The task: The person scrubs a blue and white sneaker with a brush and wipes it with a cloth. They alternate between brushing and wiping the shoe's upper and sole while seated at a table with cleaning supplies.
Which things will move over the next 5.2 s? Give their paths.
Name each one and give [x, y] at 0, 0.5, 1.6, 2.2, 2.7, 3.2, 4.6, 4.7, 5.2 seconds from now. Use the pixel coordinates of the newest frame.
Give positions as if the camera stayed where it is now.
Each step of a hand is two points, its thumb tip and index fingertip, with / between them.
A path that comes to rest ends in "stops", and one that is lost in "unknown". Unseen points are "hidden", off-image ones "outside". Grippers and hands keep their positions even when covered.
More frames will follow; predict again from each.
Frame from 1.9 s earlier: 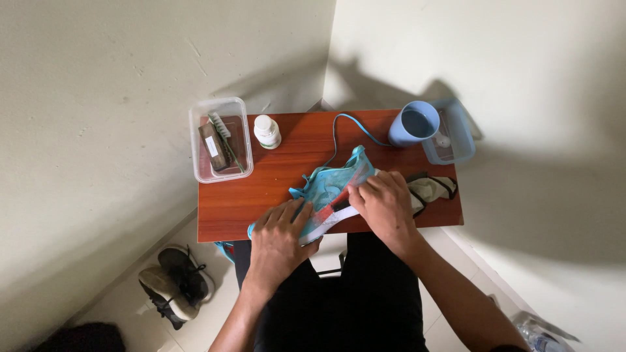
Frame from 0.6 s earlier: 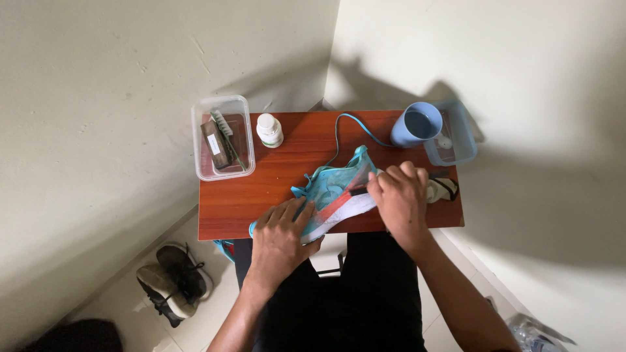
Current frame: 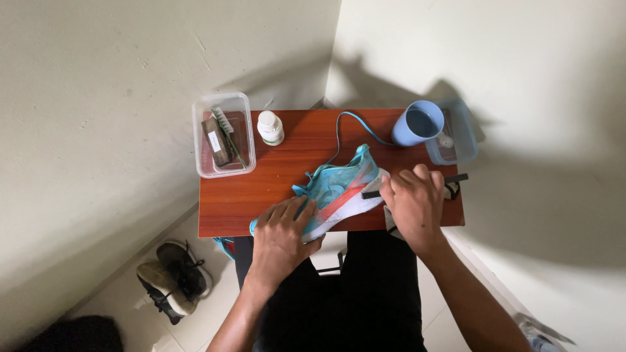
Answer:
black long-handled brush: [415, 186] [421, 199] [390, 190] [379, 189] [382, 186] [388, 189] [416, 195] [409, 196] [416, 186]
right hand: [386, 176]/[398, 197] [397, 185]/[404, 205] [362, 180]/[374, 198] [348, 182]/[362, 199] [352, 176]/[367, 198] [359, 179]/[373, 200] [394, 184]/[403, 204] [389, 184]/[397, 205] [391, 174]/[405, 197]

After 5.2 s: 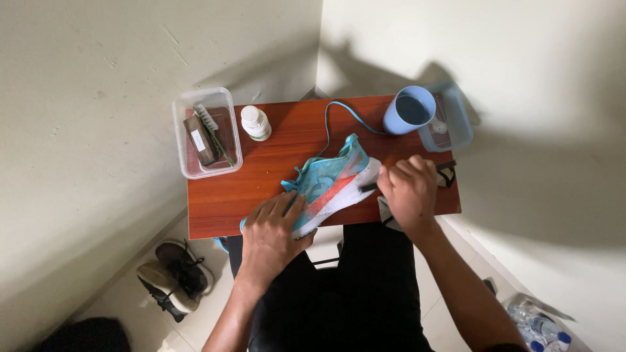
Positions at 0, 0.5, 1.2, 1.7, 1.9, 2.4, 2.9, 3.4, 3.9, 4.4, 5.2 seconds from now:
blue and white sneaker: [315, 191] [315, 192] [314, 192] [314, 191] [316, 191] [315, 189] [315, 189] [315, 188] [315, 187] [314, 187] [303, 183]
black long-handled brush: [407, 176] [414, 162] [394, 171] [398, 169] [417, 166] [416, 181] [400, 188] [399, 189] [407, 183] [386, 179] [259, 154]
left hand: [312, 228]/[303, 198] [312, 229]/[305, 201] [312, 230]/[304, 201] [313, 229]/[304, 201] [313, 230]/[305, 201] [314, 229]/[303, 198] [314, 227]/[301, 196] [313, 229]/[302, 197] [311, 228]/[301, 198] [309, 214]/[296, 196] [265, 189]/[250, 168]
right hand: [381, 165]/[396, 187] [387, 153]/[400, 173] [365, 163]/[381, 183] [364, 163]/[385, 183] [388, 156]/[405, 178] [398, 167]/[404, 191] [379, 179]/[387, 199] [378, 182]/[385, 199] [388, 169]/[395, 193] [380, 178]/[378, 177] [235, 153]/[236, 138]

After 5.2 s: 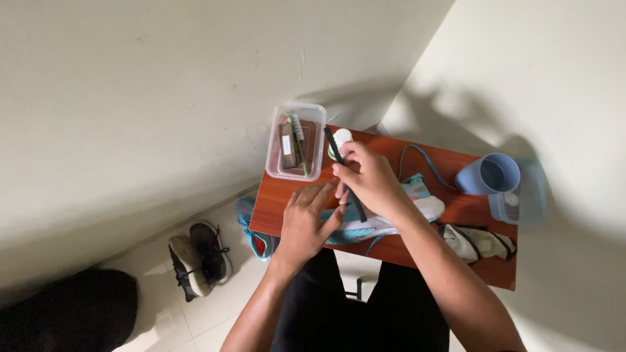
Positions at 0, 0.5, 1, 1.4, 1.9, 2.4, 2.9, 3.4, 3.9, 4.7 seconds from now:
black long-handled brush: [345, 174] [312, 161] [307, 157] stops
beige cloth with black trim: [475, 243] [475, 243] [475, 243] [475, 243] [473, 245] [461, 249] [462, 240] [466, 230] [461, 237] [423, 242]
left hand: [346, 208]/[336, 185] [311, 179]/[299, 160] [330, 189]/[315, 163] [395, 230]/[388, 204] [452, 271]/[449, 249] [454, 255]/[454, 230] [360, 247]/[362, 215] [364, 252]/[371, 225] [366, 253]/[370, 228] [366, 247]/[367, 226]
right hand: [330, 168]/[333, 155] [304, 165]/[312, 150] [309, 170]/[310, 154] [401, 203]/[402, 191] [447, 266]/[450, 236] [467, 235]/[482, 215] [503, 215]/[494, 225] [446, 231]/[446, 240] [433, 243]/[431, 249] [387, 254]/[386, 258]

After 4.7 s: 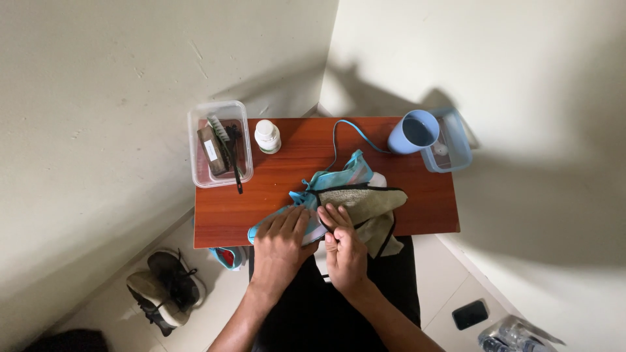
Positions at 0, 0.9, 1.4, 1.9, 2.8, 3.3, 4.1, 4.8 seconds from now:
blue and white sneaker: [317, 199] [320, 200] [321, 199] [321, 201] [322, 200] [322, 202] [321, 195] [306, 207]
beige cloth with black trim: [364, 213] [366, 209] [376, 214] [379, 206] [365, 209] [361, 218] [369, 211] [397, 201]
left hand: [312, 233]/[307, 213] [315, 234]/[306, 209] [314, 233]/[305, 207] [316, 239]/[308, 210] [312, 237]/[305, 211] [315, 236]/[308, 211] [314, 226]/[300, 197] [289, 241]/[293, 209]
right hand: [328, 236]/[330, 240] [329, 237]/[338, 231] [381, 204]/[384, 182] [365, 215]/[366, 217] [354, 199]/[344, 188] [382, 190]/[374, 177] [355, 236]/[372, 203] [388, 204]/[398, 187]

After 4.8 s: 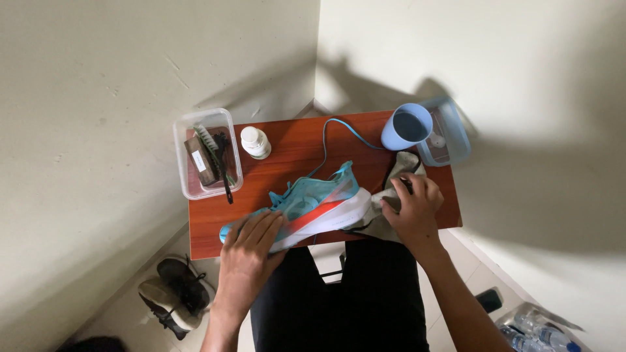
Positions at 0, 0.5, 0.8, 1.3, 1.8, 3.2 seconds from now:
black long-handled brush: [223, 169] [223, 169] [220, 167] [230, 150] [405, 140] [456, 179]
left hand: [282, 248]/[282, 217] [281, 226]/[261, 205] [225, 205]/[223, 199] [242, 200]/[238, 191] [374, 186]/[370, 170] [331, 227]/[328, 175]
right hand: [384, 201]/[393, 183] [285, 183]/[279, 175] [216, 183]/[224, 175] [237, 168]/[238, 155] [425, 164]/[419, 155] [465, 185]/[449, 188]

